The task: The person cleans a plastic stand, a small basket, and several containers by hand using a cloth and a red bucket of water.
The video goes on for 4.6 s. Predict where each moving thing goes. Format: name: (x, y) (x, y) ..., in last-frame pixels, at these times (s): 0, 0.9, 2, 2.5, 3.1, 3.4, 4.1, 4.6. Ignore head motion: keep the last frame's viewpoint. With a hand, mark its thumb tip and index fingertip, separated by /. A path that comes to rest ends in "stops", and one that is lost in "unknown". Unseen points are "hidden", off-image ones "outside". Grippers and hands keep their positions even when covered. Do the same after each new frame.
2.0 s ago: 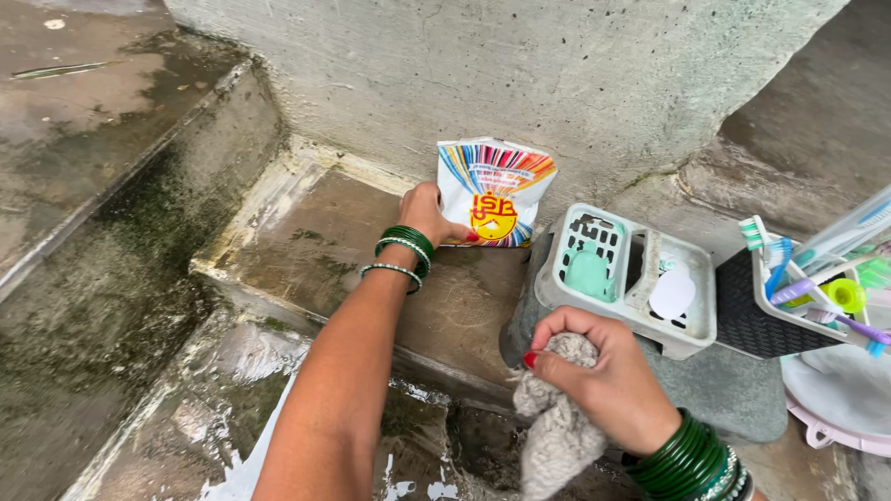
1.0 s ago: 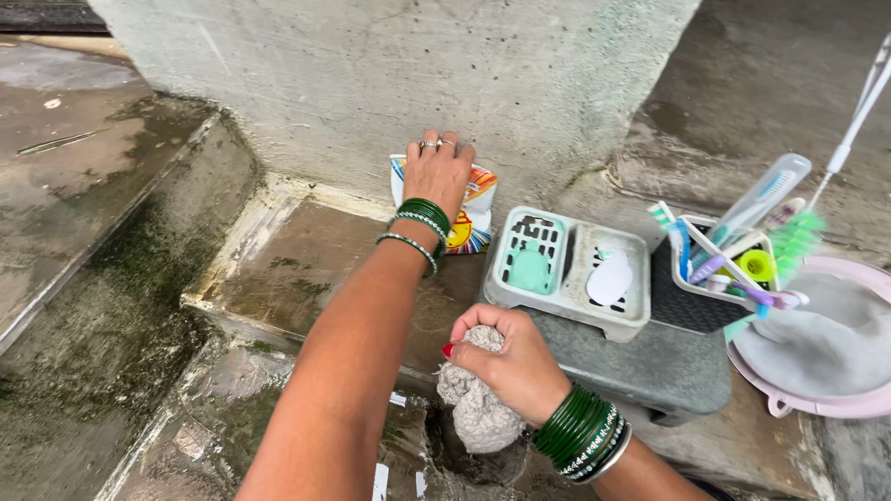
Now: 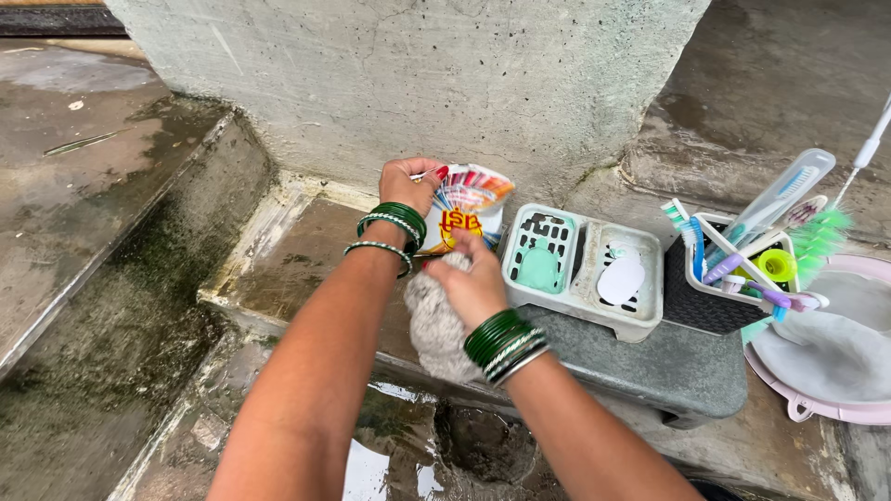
white colourful detergent packet: (465, 206) (487, 196) (473, 205) stops
grey knitted cloth: (440, 323) (425, 345) (529, 421) (804, 469) (736, 424) (733, 423) (734, 432) (730, 430)
left hand: (438, 175)/(441, 171) (471, 158)/(457, 148) (471, 277)/(461, 246) (572, 336)/(480, 259) (578, 315)/(481, 249) (580, 316)/(484, 253) (576, 311)/(490, 245) (553, 299)/(491, 245)
right hand: (430, 265)/(451, 231) (412, 306)/(417, 281) (527, 350)/(521, 337) (757, 373)/(766, 353) (710, 333)/(749, 309) (707, 325)/(751, 303) (707, 326)/(747, 302) (703, 327)/(738, 304)

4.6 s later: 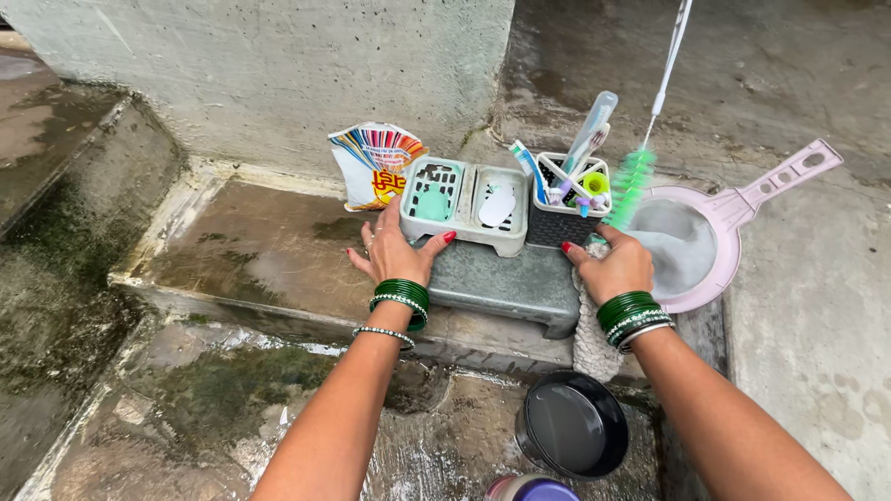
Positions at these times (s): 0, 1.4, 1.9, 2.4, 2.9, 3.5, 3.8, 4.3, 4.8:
grey knitted cloth: (593, 331) (596, 328) (595, 331) (592, 309) (517, 283) (531, 305) (579, 308) (588, 321) (589, 309)
left hand: (451, 241)/(395, 198) (453, 248)/(391, 202) (457, 258)/(388, 203) (454, 281)/(370, 217) (438, 302)/(389, 245) (440, 301)/(385, 246) (439, 305)/(387, 247) (498, 304)/(473, 241) (525, 307)/(504, 250)
right hand: (568, 251)/(596, 231) (572, 245)/(601, 228) (568, 250)/(599, 230) (561, 273)/(595, 247) (488, 322)/(467, 282) (549, 311)/(507, 281) (604, 300)/(572, 267) (618, 313)/(593, 293) (600, 300)/(591, 280)

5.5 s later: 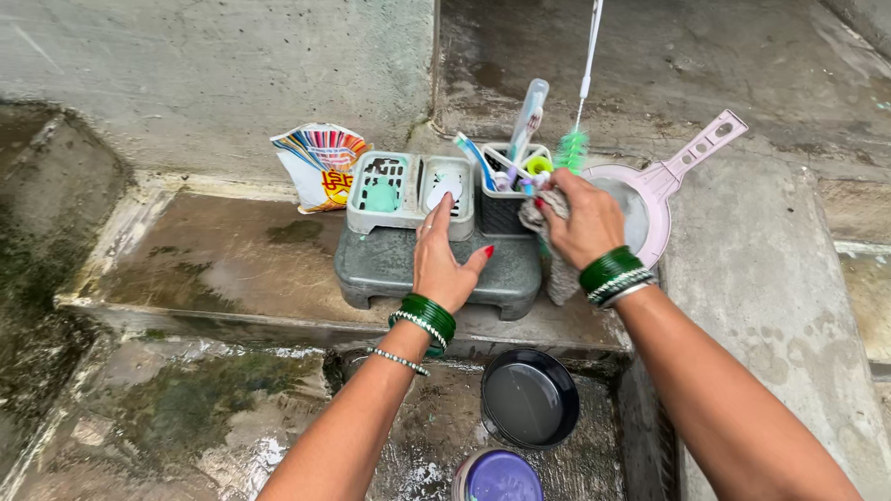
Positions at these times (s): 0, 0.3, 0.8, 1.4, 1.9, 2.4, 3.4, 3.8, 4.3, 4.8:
grey knitted cloth: (548, 234) (575, 270) (476, 236) (451, 240) (475, 267) (474, 279) (442, 260) (482, 282) (434, 281) (466, 287)
black toothbrush basket with toothbrushes: (514, 191) (501, 245) (428, 216) (401, 218) (415, 224) (413, 218) (410, 206) (425, 221) (402, 219) (415, 228)
left hand: (482, 253)/(443, 198) (508, 268)/(480, 188) (467, 233)/(427, 207) (442, 229)/(398, 204) (448, 244)/(410, 208) (437, 240)/(397, 208) (434, 230)/(378, 182) (415, 238)/(394, 186) (410, 225)/(351, 185) (423, 242)/(383, 180)
right hand: (544, 206)/(548, 191) (553, 230)/(551, 205) (462, 267)/(485, 201) (455, 242)/(463, 186) (484, 185)/(471, 173) (485, 166)/(471, 156) (468, 194)/(461, 156) (474, 188)/(444, 186) (454, 228)/(453, 192) (467, 203)/(459, 166)

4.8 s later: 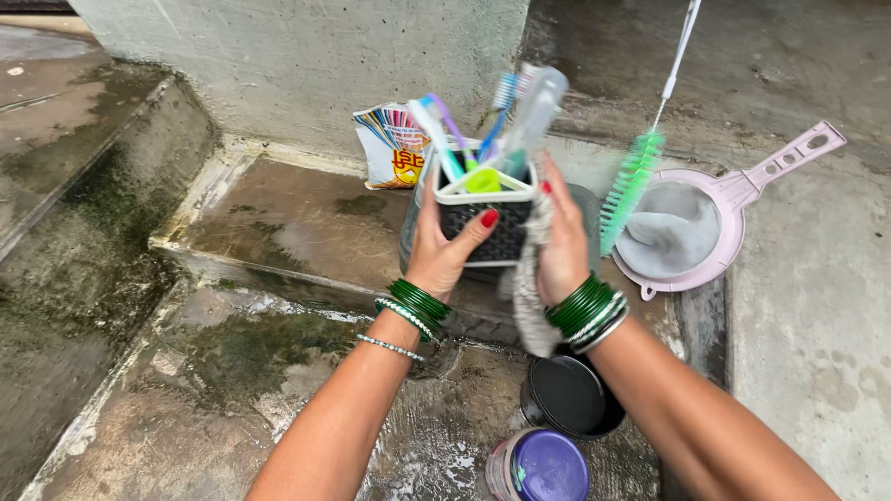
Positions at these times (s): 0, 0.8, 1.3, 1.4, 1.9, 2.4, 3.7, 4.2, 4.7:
grey knitted cloth: (530, 271) (502, 273) (520, 278) (526, 282) (505, 284) (496, 274) (508, 280) (513, 308) (503, 264)
black toothbrush basket with toothbrushes: (484, 209) (465, 197) (485, 213) (480, 213) (482, 214) (472, 202) (477, 214) (500, 230) (467, 203)
left hand: (498, 220)/(461, 158) (474, 208)/(444, 155) (472, 218)/(466, 167) (469, 215)/(472, 179) (492, 225)/(427, 167) (471, 212)/(436, 156) (495, 232)/(453, 173) (490, 238)/(477, 184) (479, 217)/(439, 169)
right hand: (544, 187)/(537, 151) (524, 204)/(522, 161) (537, 175)/(495, 178) (535, 178)/(493, 184) (544, 203)/(511, 201) (532, 219)/(523, 196) (544, 202)/(504, 192) (538, 195)/(506, 200) (542, 190)/(504, 170)

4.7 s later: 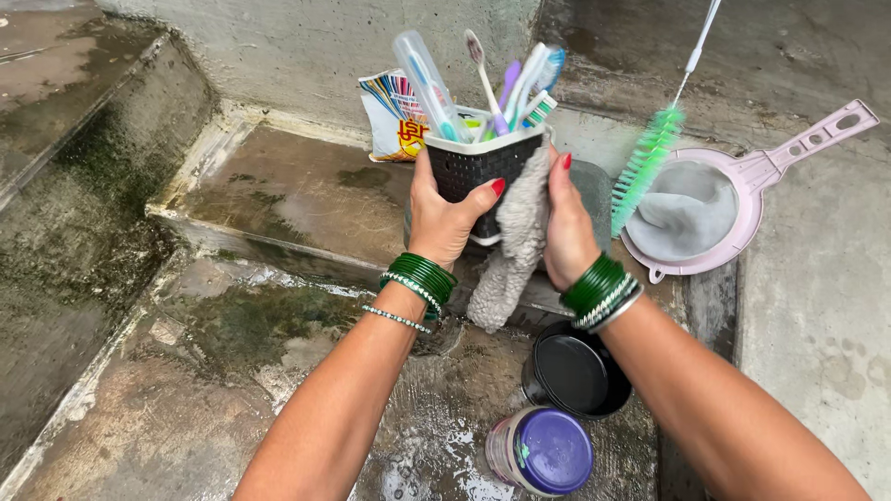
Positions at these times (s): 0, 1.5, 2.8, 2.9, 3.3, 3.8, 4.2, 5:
grey knitted cloth: (517, 237) (536, 260) (541, 295) (549, 286) (558, 287) (558, 280) (572, 309) (576, 300)
black toothbrush basket with toothbrushes: (483, 170) (513, 192) (543, 221) (545, 208) (551, 212) (554, 210) (570, 243) (570, 237)
left hand: (496, 186)/(454, 133) (537, 209)/(492, 164) (550, 235)/(509, 165) (548, 210)/(506, 165) (566, 240)/(517, 175) (564, 237)/(521, 168) (569, 260)/(557, 190) (574, 261)/(547, 186)
right hand: (564, 159)/(523, 137) (575, 194)/(546, 179) (605, 190)/(567, 186) (608, 190)/(584, 180) (617, 203)/(580, 199) (621, 217)/(597, 207) (619, 217)/(578, 213) (647, 219)/(603, 199)

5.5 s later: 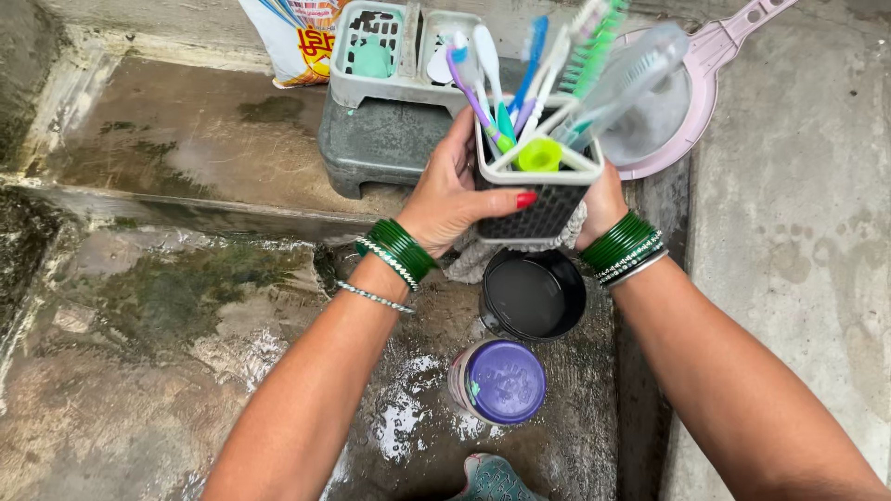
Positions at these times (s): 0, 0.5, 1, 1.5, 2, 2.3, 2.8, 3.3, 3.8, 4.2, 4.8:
grey knitted cloth: (508, 250) (515, 211) (545, 191) (528, 188) (573, 152) (540, 164) (549, 182) (569, 199) (565, 199) (567, 197) (558, 187)
black toothbrush basket with toothbrushes: (536, 175) (510, 109) (493, 97) (489, 67) (468, 98) (451, 101) (459, 84) (528, 111) (544, 103) (544, 94) (542, 65)
left hand: (527, 206)/(507, 95) (519, 134)/(467, 32) (500, 122)/(446, 34) (518, 123)/(430, 23) (497, 143)/(415, 56) (489, 138)/(398, 63) (481, 122)/(395, 49) (518, 112)/(467, 28) (526, 129)/(492, 60) (508, 146)/(486, 91) (505, 153)/(493, 97)
right hand: (580, 132)/(542, 130) (584, 88)/(517, 86) (628, 86)/(564, 102) (562, 97)/(521, 99) (620, 74)/(583, 51) (542, 143)/(534, 91) (539, 134)/(561, 135) (535, 168)/(548, 80) (541, 146)/(583, 56) (544, 142)/(582, 64) (540, 112)/(580, 88)

